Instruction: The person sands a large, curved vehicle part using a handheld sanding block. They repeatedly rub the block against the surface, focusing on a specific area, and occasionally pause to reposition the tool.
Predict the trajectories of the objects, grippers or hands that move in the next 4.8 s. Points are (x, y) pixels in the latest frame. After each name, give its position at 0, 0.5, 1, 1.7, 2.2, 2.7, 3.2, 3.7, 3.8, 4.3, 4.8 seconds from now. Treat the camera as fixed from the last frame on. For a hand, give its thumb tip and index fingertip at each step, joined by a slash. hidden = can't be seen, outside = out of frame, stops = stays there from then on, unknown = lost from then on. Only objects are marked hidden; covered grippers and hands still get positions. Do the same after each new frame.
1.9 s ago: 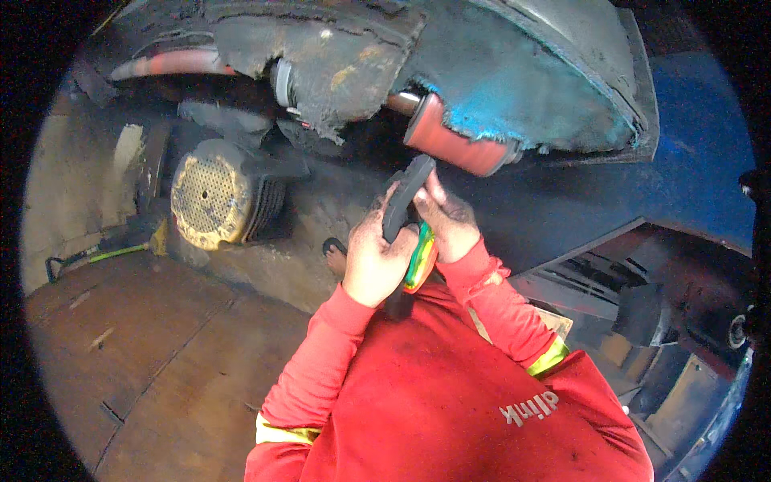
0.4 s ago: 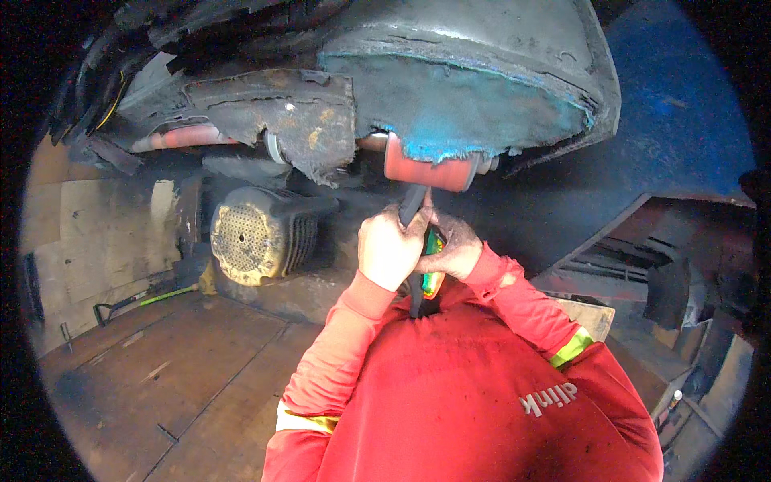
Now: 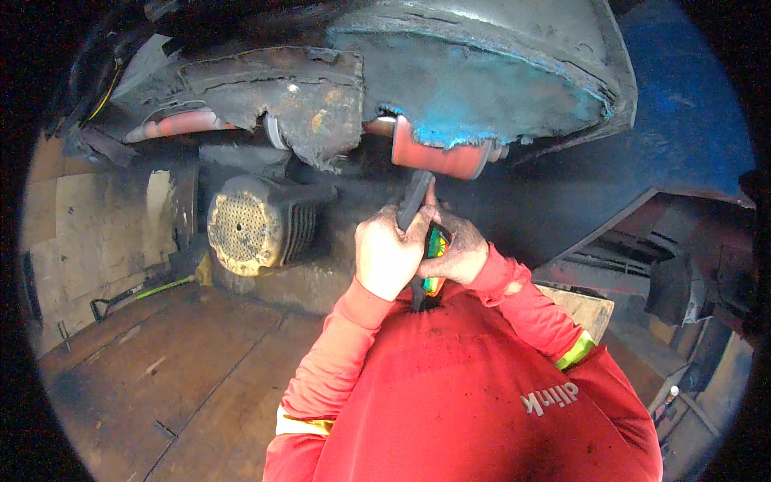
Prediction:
black flip-flop with red, yellow and green straps: (423, 239) (428, 218) (410, 215) (416, 214) (415, 206) (410, 200) (420, 203) (420, 201) (416, 207) stops
left hand: (423, 213)/(410, 216) (435, 193)/(421, 188) (418, 205)/(409, 193) (427, 204)/(407, 212) (431, 205)/(416, 201) (431, 199)/(402, 202) (440, 199)/(416, 201) (442, 194)/(421, 203) (440, 206)/(417, 209) (430, 202)/(403, 207) (433, 204)/(408, 210)
right hand: (413, 269)/(413, 212) (422, 240)/(423, 185) (393, 249)/(410, 188) (402, 255)/(412, 204) (413, 246)/(426, 194) (394, 249)/(404, 199) (408, 247)/(412, 199) (413, 253)/(424, 203) (416, 250)/(428, 199) (401, 251)/(408, 204) (415, 246)/(417, 201)

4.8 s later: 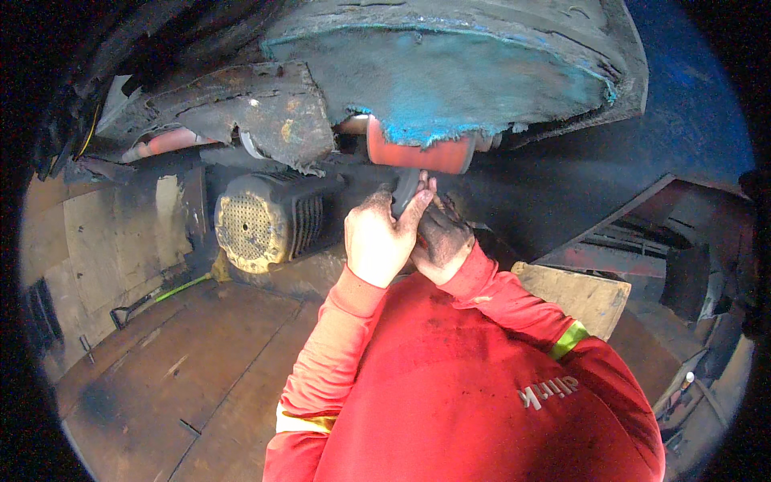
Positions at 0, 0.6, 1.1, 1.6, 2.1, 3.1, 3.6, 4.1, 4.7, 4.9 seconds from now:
black flip-flop with red, yellow and green straps: (406, 196) (400, 202) (408, 208) (400, 197) (403, 209) (333, 308) hidden hidden hidden hidden
left hand: (425, 195)/(400, 202) (423, 200)/(401, 199) (424, 218)/(411, 193) (415, 200)/(408, 185) (419, 209)/(407, 196) (316, 288)/(307, 269) unknown
right hand: (413, 238)/(410, 192) (386, 261)/(396, 211) (411, 244)/(416, 197) (402, 244)/(407, 195) (402, 245)/(408, 199) (398, 315)/(385, 294) (433, 296)/(436, 268) (469, 268)/(482, 247) (486, 275)/(485, 274) (440, 276)/(445, 273)

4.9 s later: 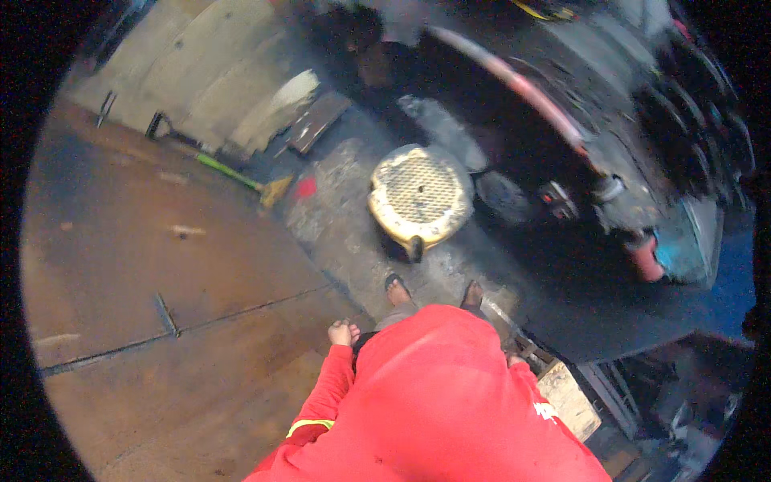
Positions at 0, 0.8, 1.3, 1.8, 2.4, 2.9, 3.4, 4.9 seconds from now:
black flip-flop with turquoise and white straps: hidden hidden hidden hidden hidden hidden outside (321, 37)
yellow perforated plastic stool: (420, 193) (418, 190) (422, 193) (432, 211) (414, 174) stops
left hand: (347, 313)/(348, 315) (300, 263)/(302, 265) (260, 233)/(268, 235) (259, 203)/(258, 208) (265, 129)/(261, 135) (260, 56)/(265, 54) outside (318, 26)/(319, 24)
right hand: (507, 346)/(507, 346) (427, 243)/(441, 219) (390, 219)/(413, 212) (399, 236)/(410, 248) (332, 34)/(347, 36) unknown

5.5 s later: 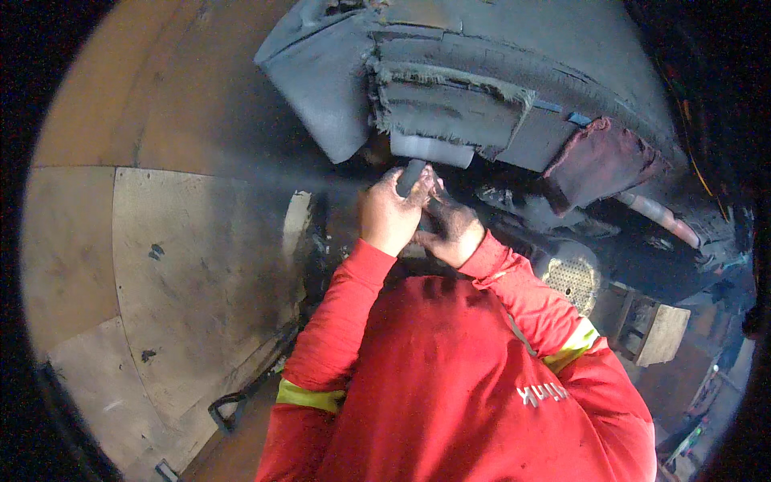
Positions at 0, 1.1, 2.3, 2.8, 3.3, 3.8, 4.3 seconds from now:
black flip-flop with turquoise and white straps: (412, 181) (418, 195) (394, 224) (412, 203) (426, 205) (429, 203) (406, 224)
left hand: (430, 176)/(409, 173) (425, 197)/(413, 186) (395, 255)/(365, 217) (434, 228)/(419, 183) (442, 220)/(430, 178) (446, 214)/(426, 176) (407, 276)/(384, 208)
right hand: (408, 241)/(414, 182) (415, 231)/(411, 194) (420, 231)/(421, 183) (431, 174)/(407, 176) (442, 184)/(423, 187) (446, 186)/(423, 192) (431, 185)/(426, 166)

